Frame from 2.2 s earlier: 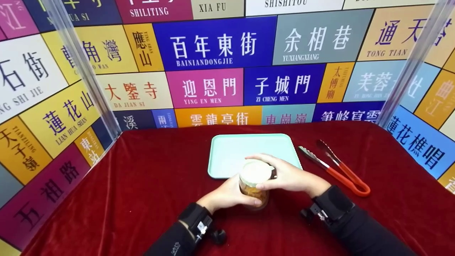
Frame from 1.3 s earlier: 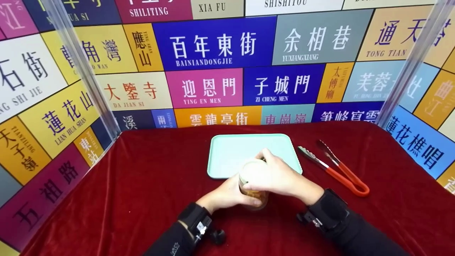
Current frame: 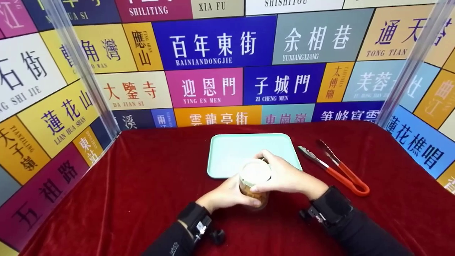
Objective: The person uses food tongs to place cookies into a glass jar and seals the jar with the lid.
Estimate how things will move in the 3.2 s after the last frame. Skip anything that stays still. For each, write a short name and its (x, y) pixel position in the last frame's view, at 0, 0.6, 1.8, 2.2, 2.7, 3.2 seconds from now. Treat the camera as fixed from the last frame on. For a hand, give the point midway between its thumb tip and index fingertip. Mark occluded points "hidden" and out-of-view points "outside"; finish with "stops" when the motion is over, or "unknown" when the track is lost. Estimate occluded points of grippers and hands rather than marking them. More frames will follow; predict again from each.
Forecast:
glass jar of cookies: (254, 193) (254, 192) (254, 192) (255, 192) (249, 177) (201, 147)
white round jar lid: (255, 172) (255, 173) (255, 173) (255, 173) (248, 156) (200, 134)
left hand: (266, 182) (266, 183) (266, 183) (266, 181) (259, 169) (210, 143)
right hand: (255, 172) (256, 169) (272, 142) (276, 152) unknown

